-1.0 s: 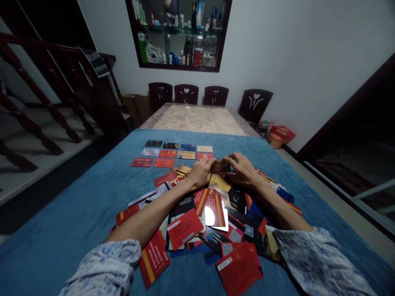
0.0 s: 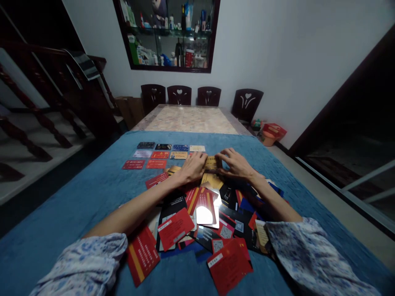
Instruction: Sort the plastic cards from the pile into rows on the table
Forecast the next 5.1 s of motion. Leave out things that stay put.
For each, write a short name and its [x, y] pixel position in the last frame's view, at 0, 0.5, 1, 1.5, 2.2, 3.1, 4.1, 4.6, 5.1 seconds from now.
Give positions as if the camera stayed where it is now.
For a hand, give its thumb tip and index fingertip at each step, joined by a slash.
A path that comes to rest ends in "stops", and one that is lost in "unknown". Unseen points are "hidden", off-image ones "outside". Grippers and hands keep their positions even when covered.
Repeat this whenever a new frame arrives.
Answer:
gold plastic card: [212, 163] [214, 155] [216, 147] [212, 146] [213, 147] hidden [213, 148] stops
blue card with white text: hidden hidden hidden hidden hidden [234, 178] [231, 176] [228, 173] [225, 166]
left hand: [202, 168]/[208, 160] [207, 162]/[209, 155] [209, 153]/[210, 149] [208, 151]/[208, 148] [208, 152]/[208, 151] [220, 162]/[226, 156] [224, 182]/[226, 181] [222, 175]/[224, 176] [216, 167]/[221, 167]
right hand: [219, 168]/[214, 158] [223, 160]/[219, 153] [224, 151]/[221, 149] [220, 150]/[216, 145] [220, 151]/[216, 147] [237, 160]/[231, 160] [240, 181]/[231, 176] [235, 174]/[229, 174] [235, 166]/[230, 166]

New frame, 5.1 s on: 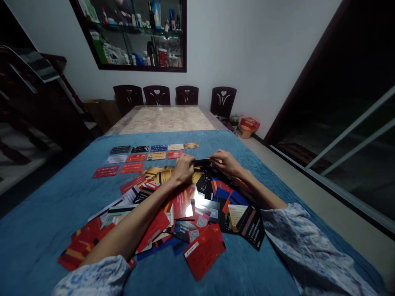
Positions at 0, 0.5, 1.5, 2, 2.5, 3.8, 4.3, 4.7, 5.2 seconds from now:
blue card with white text: [202, 162] [202, 164] [200, 161] [193, 161] [181, 158] [157, 146] stops
left hand: [193, 164]/[198, 163] [192, 166]/[200, 159] [190, 168]/[194, 156] [183, 167]/[187, 156] [172, 165]/[177, 156] [151, 151]/[156, 148] [150, 154]/[155, 152] stops
right hand: [210, 160]/[206, 161] [212, 163]/[203, 158] [207, 167]/[202, 155] [199, 166]/[195, 155] [189, 165]/[186, 153] [166, 151]/[165, 147] stops

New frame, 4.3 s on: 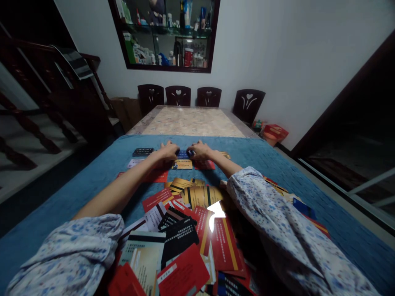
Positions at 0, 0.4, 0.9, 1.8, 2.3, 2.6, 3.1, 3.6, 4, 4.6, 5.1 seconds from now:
left hand: [174, 159]/[178, 157] [174, 159]/[180, 156] [172, 159]/[179, 155] [177, 153]/[180, 155] [195, 161]/[198, 164] [206, 171]/[212, 172] [235, 190]/[238, 188] [249, 198]/[265, 198] [249, 201]/[265, 201] [254, 199]/[254, 193] [256, 199]/[251, 193]
right hand: [191, 159]/[187, 153] [192, 159]/[187, 154] [193, 158]/[189, 155] [197, 152]/[192, 151] [221, 158]/[217, 160] [237, 166]/[232, 168] [269, 187]/[262, 188] [272, 193]/[264, 191] [269, 196]/[261, 196] [262, 200]/[254, 192] [260, 200]/[253, 192]

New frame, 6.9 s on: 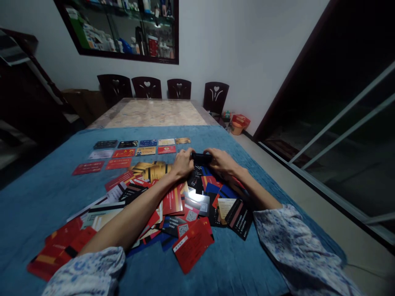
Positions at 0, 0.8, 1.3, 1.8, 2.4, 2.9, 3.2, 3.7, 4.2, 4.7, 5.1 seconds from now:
dark navy plastic card: [201, 159] [199, 157] [192, 149] [186, 146] stops
left hand: [190, 160]/[195, 154] [191, 160]/[194, 153] [184, 155]/[187, 145] [179, 153]/[183, 143] [179, 152]/[178, 149] [178, 152]/[179, 151] [179, 152]/[181, 150] [180, 156]/[184, 153] [180, 156]/[184, 152] [185, 161]/[190, 156] [190, 167]/[192, 163]
right hand: [210, 162]/[202, 154] [206, 164]/[201, 152] [200, 155]/[195, 145] [194, 152]/[191, 143] [190, 151]/[188, 144] [190, 152]/[189, 147] [191, 151]/[189, 147] [191, 151]/[189, 148] [193, 151]/[191, 149] [201, 157]/[198, 156] [213, 166]/[209, 165]

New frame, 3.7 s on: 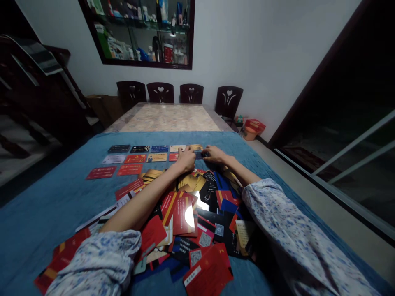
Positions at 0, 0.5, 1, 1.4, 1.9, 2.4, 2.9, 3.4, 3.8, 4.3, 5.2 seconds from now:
dark red plastic card: hidden hidden hidden hidden hidden hidden [245, 191] [241, 188] [244, 187] [246, 184] [240, 174]
left hand: [192, 164]/[196, 161] [192, 163]/[196, 160] [198, 170]/[202, 165] [203, 177]/[205, 173] [211, 182]/[217, 178] [218, 185]/[230, 180] [228, 187]/[241, 186] [237, 191]/[237, 189] [239, 192]/[237, 190] [238, 185]/[237, 187] [229, 172]/[236, 172]
right hand: [203, 158]/[201, 155] [205, 159]/[203, 156] [215, 166]/[211, 164] [228, 177]/[224, 176] [231, 183]/[228, 182] [240, 184]/[237, 178] [250, 189]/[247, 180] [241, 181]/[238, 179] [242, 186]/[239, 183] [246, 189]/[240, 184] [247, 179]/[243, 174]

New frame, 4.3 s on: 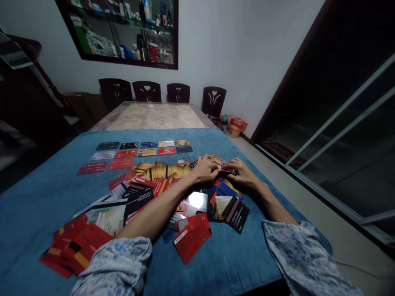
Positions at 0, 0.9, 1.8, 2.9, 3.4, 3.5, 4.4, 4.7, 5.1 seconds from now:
dark red plastic card: [226, 171] [221, 163] [219, 160] [214, 163] [214, 163] [214, 162] [195, 162] [179, 165] [159, 169]
left hand: [219, 171]/[218, 174] [211, 162]/[217, 161] [204, 162]/[213, 161] [206, 160]/[212, 156] [204, 160]/[209, 159] [203, 160]/[208, 158] [186, 167]/[190, 157] [166, 172]/[175, 157] [145, 176]/[154, 163]
right hand: [226, 174]/[221, 171] [226, 166]/[223, 163] [225, 158]/[222, 157] [217, 162]/[213, 158] [217, 166]/[215, 160] [217, 166]/[214, 159] [199, 167]/[199, 158] [184, 170]/[185, 159] [163, 176]/[165, 164]

